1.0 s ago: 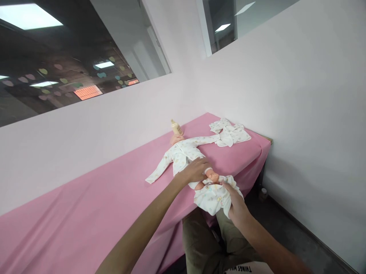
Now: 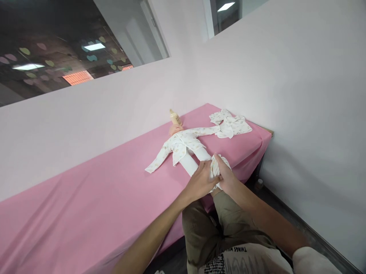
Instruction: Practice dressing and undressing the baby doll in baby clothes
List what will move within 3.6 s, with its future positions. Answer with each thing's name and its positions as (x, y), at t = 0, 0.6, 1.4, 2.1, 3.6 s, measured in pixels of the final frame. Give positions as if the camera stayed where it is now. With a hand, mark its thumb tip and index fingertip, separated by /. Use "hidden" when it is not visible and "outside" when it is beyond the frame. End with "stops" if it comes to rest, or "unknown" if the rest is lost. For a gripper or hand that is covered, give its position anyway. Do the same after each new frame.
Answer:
white patterned baby pants: (217, 170) (215, 173) (217, 173) (216, 171) (205, 171)
left hand: (219, 177)/(217, 164) (211, 164)/(212, 169) (212, 167)/(219, 164) (213, 167)/(220, 162) (198, 182)/(198, 173)
right hand: (213, 154)/(209, 161) (209, 159)/(209, 160) (207, 165)/(209, 163) (218, 172)/(214, 168) (216, 149)/(211, 150)

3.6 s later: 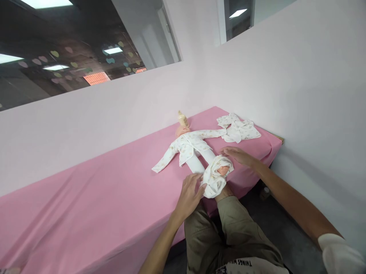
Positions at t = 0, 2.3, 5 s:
white patterned baby pants: (216, 177) (216, 177) (197, 178)
left hand: (204, 186)/(204, 176) (177, 147)/(178, 151) (176, 140)/(180, 138)
right hand: (224, 153)/(218, 153) (215, 159)/(213, 159) (192, 174)/(195, 172)

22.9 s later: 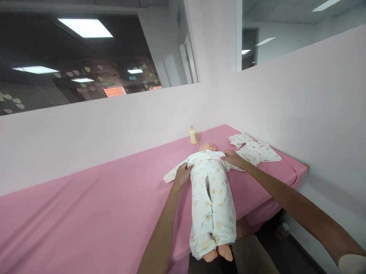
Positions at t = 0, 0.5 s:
right hand: (220, 157)/(223, 156) (225, 173)/(225, 174)

